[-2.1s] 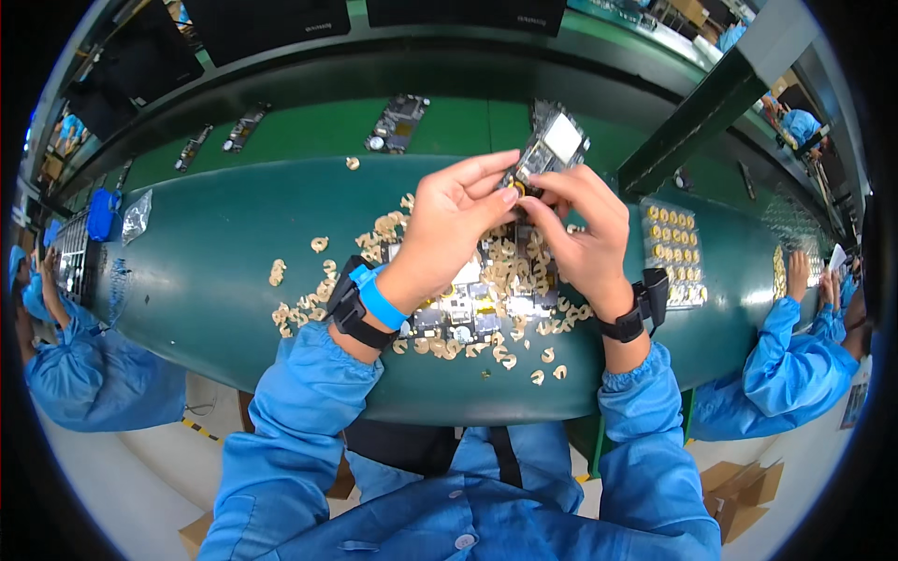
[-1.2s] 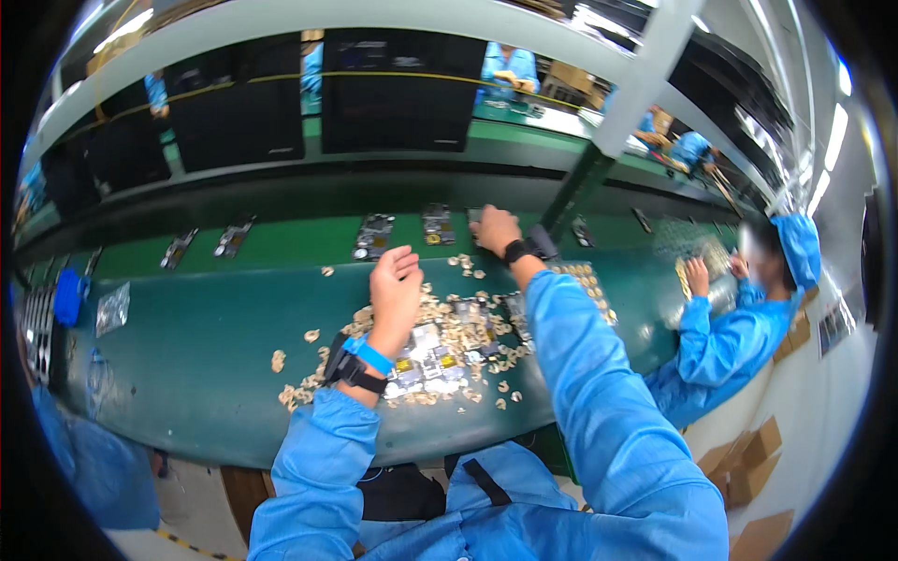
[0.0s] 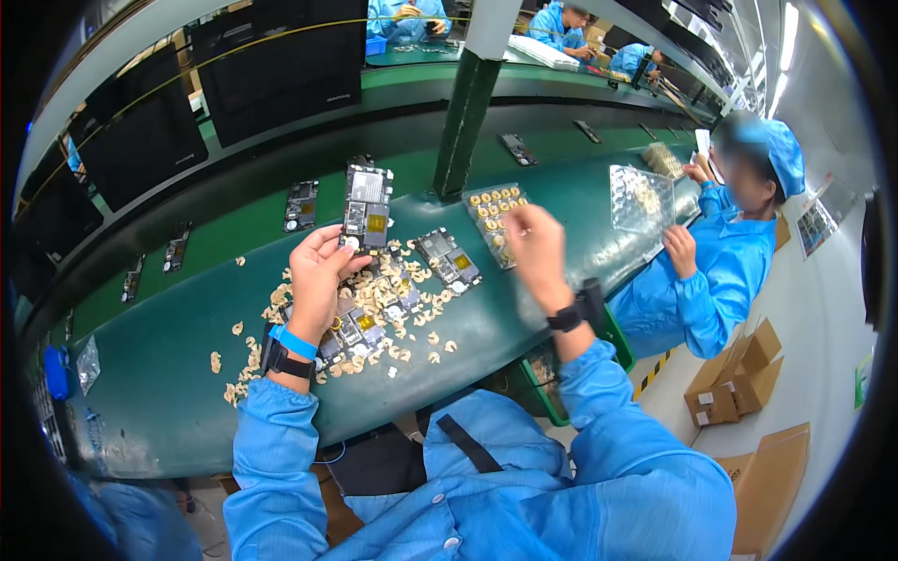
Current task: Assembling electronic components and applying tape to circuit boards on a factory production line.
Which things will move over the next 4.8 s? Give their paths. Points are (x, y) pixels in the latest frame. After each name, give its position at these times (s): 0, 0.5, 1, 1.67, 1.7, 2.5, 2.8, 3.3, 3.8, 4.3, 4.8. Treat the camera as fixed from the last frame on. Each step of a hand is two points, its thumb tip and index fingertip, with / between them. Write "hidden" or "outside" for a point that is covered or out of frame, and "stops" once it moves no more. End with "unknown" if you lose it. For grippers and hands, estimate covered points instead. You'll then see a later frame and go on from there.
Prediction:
black circuit board with metal shields: (366, 208) (338, 202) (347, 219) (286, 192) (291, 189) (327, 184) (341, 184) (318, 193) (345, 210) (335, 195) (344, 195)
small yellow adhesive ring: hidden hidden (409, 208) (324, 231) (326, 230) (339, 232) (336, 236) (321, 227) (345, 232) (343, 235) (346, 246)
left hand: (349, 244)/(348, 225) (332, 241)/(325, 208) (329, 248)/(341, 248) (328, 235)/(324, 229) (328, 235)/(324, 228) (334, 237)/(336, 231) (335, 243)/(340, 230) (316, 229)/(324, 229) (330, 237)/(344, 239) (335, 239)/(347, 238) (334, 243)/(335, 220)
right hand: (506, 220)/(511, 212) (556, 239)/(552, 230) (418, 200)/(412, 182) (341, 225)/(333, 218) (341, 228)/(334, 221) (349, 236)/(348, 230) (344, 242)/(345, 234) (369, 246)/(374, 245) (361, 228)/(356, 221) (354, 237)/(354, 228) (355, 239)/(359, 241)

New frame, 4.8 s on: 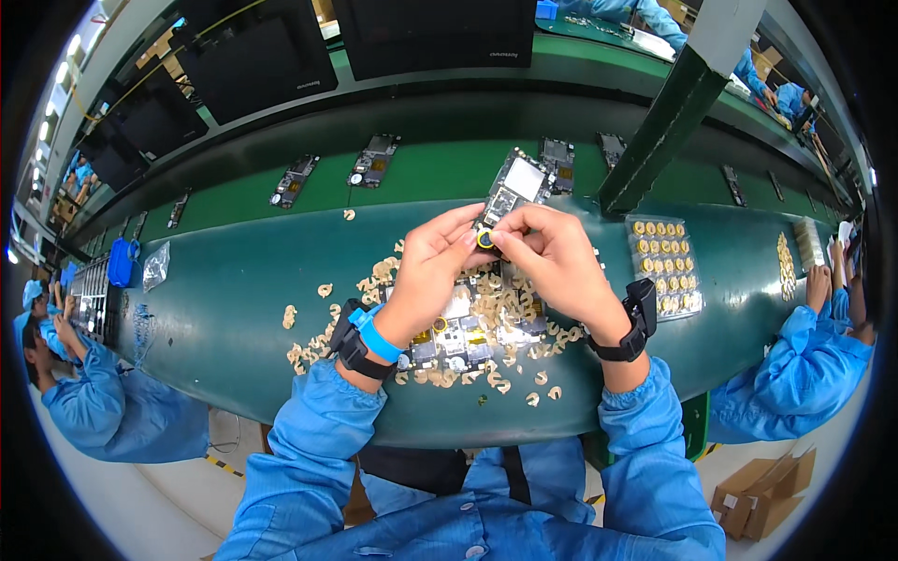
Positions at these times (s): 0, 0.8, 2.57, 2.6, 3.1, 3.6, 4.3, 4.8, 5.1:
black circuit board with metal shields: (511, 196) (519, 204) (520, 199) (520, 199) (519, 196) (506, 189) (509, 189) (514, 187) (548, 154)
small yellow adhesive ring: (485, 240) (488, 240) (486, 237) (486, 237) (486, 235) (474, 225) (474, 226) (484, 223) (537, 179)
right hand: (499, 238)/(503, 240) (504, 237)/(506, 238) (502, 238)/(510, 238) (502, 238)/(510, 238) (503, 238)/(510, 235) (535, 198)/(547, 209) (514, 211)/(520, 219) (520, 202)/(522, 204) (559, 150)/(566, 142)

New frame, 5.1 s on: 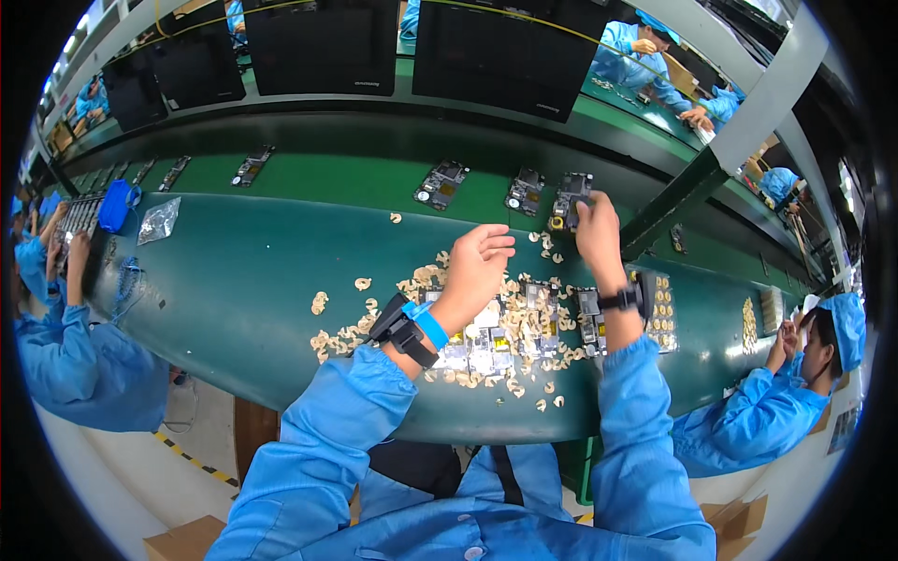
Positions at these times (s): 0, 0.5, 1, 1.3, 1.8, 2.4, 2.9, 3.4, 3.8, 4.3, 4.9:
black circuit board with metal shields: (570, 202) (600, 207) stops
black circuit board with metal shields: (526, 191) (532, 193) (547, 224) (562, 229) (559, 229) (558, 237) (557, 236) (562, 239) stops
small yellow adhesive ring: (557, 222) (580, 224) (609, 227) (609, 227) (609, 227) hidden hidden hidden hidden hidden hidden
left hand: (500, 256)/(507, 228) (493, 248)/(500, 234) (506, 239)/(512, 227) stops
right hand: (582, 201)/(588, 196) (517, 192)/(534, 182) (526, 235)/(538, 203) (653, 328)/(660, 321) (652, 341)/(653, 335) (669, 349)/(671, 338) (670, 350)/(666, 339) (662, 325)/(657, 319) (642, 300)/(644, 286) (629, 321)/(639, 315) (656, 342)/(662, 340)

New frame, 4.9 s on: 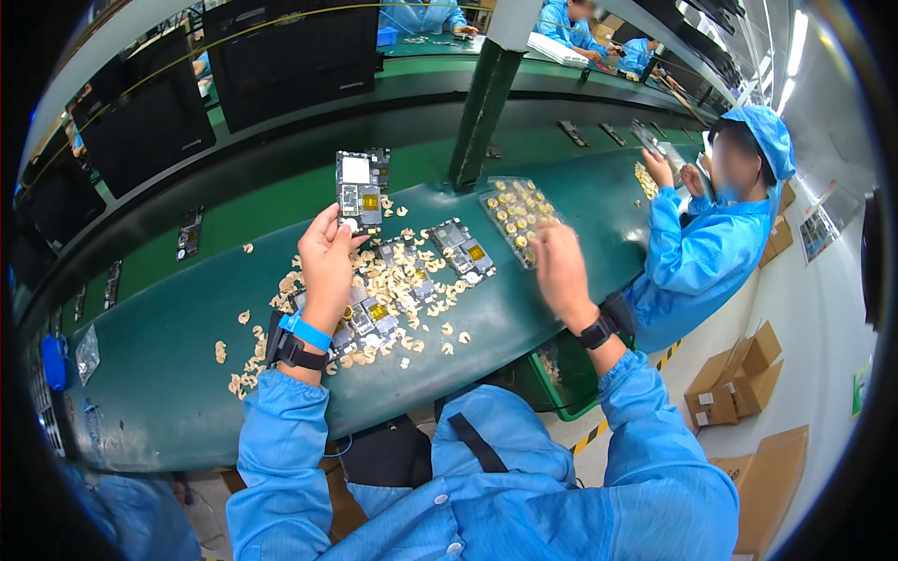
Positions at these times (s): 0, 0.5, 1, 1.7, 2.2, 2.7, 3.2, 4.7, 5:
black circuit board with metal shields: (358, 192) (364, 196) (366, 194) (365, 196) (362, 195) (369, 196) (366, 196) (360, 190) (327, 182)
clear plastic tray: (521, 217) (526, 218) (534, 211) (529, 218) (552, 185) (530, 214) (582, 158) (463, 256) (388, 285)
small yellow adhesive ring: hidden hidden hidden hidden hidden hidden (599, 164) (479, 224) (383, 250)
left hand: (345, 222)/(345, 200) (351, 225)/(349, 202) (352, 227)/(351, 202) (350, 226)/(348, 203) (348, 225)/(347, 203) (352, 226)/(351, 203) (350, 228)/(349, 204) (346, 221)/(345, 201) (317, 218)/(313, 200)
right hand: (541, 241)/(547, 236) (534, 246)/(543, 231) (558, 238)/(568, 218) (552, 250)/(557, 228) (569, 234)/(575, 213) (557, 241)/(563, 219) (622, 204)/(618, 205) (534, 225)/(528, 217) (429, 239)/(423, 233)

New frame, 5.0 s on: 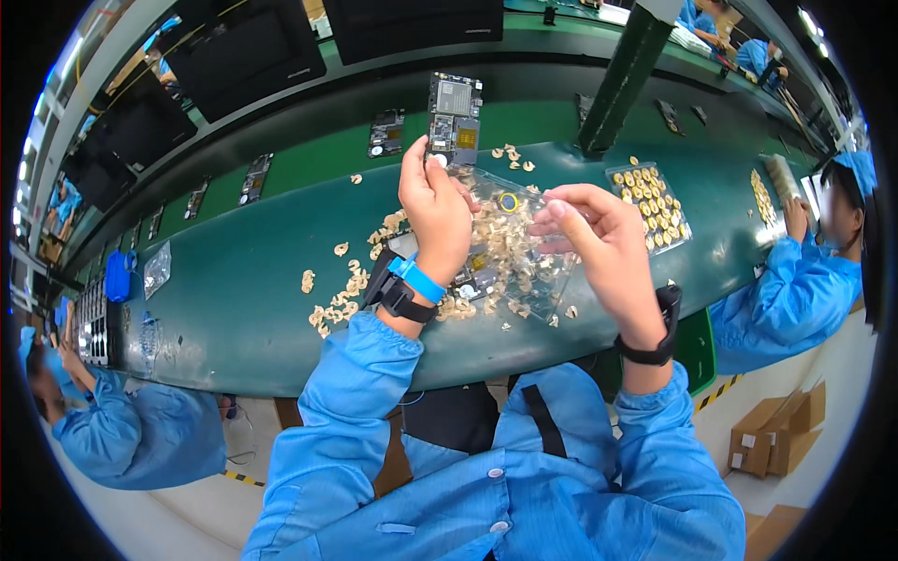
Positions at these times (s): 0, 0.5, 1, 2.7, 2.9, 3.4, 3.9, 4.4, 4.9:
black circuit board with metal shields: (453, 121) (403, 111) (382, 108) (428, 99) (438, 119) (471, 148) (458, 136) (477, 148) (477, 154)
clear plastic tray: (516, 241) (456, 227) (465, 221) hidden hidden hidden hidden hidden hidden
small yellow adhesive ring: (508, 202) (449, 197) (413, 158) hidden hidden hidden (480, 175) (481, 186) (473, 185)
left hand: (439, 157)/(436, 138) (396, 143)/(394, 123) (377, 136)/(378, 119) (388, 122)/(405, 110) (410, 146)/(415, 126) (446, 177)/(460, 170) (468, 187)/(461, 173) (470, 191)/(470, 185) (473, 191)/(472, 180)
right hand: (564, 200)/(556, 192) (454, 213)/(459, 201) (414, 166)/(412, 168) (711, 333)/(711, 331) (667, 286)/(676, 273) (651, 275)/(655, 268) (489, 181)/(488, 168) (495, 190)/(494, 178) (483, 191)/(488, 186)

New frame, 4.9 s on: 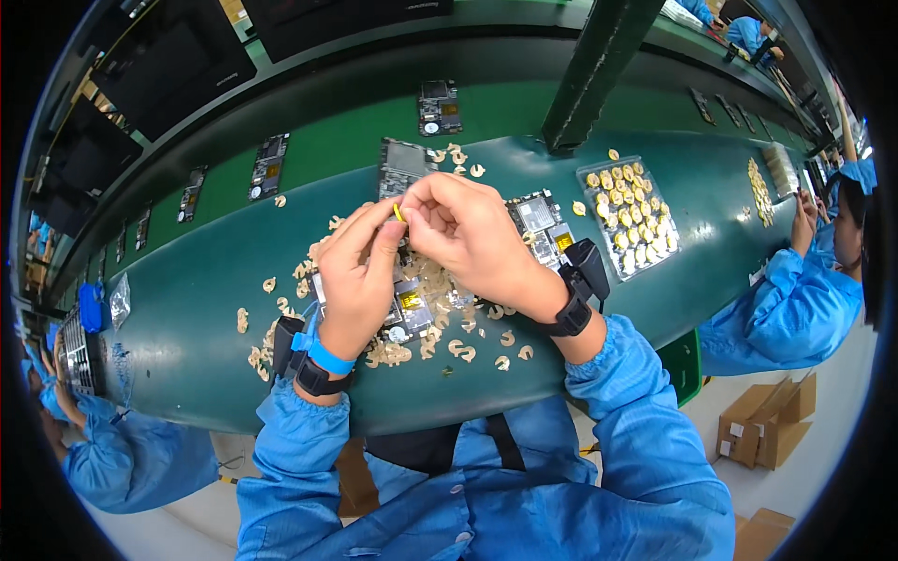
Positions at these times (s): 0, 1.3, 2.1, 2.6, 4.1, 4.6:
black circuit board with metal shields: (404, 171) (414, 178) (433, 166) (432, 165) (417, 166) (412, 158)
left hand: (399, 221)/(400, 203) (390, 218)/(405, 217) (396, 218)/(404, 181) (394, 219)/(404, 178) (390, 214)/(386, 172) (391, 211)/(386, 170)
right hand: (410, 222)/(417, 213) (426, 220)/(421, 207) stops

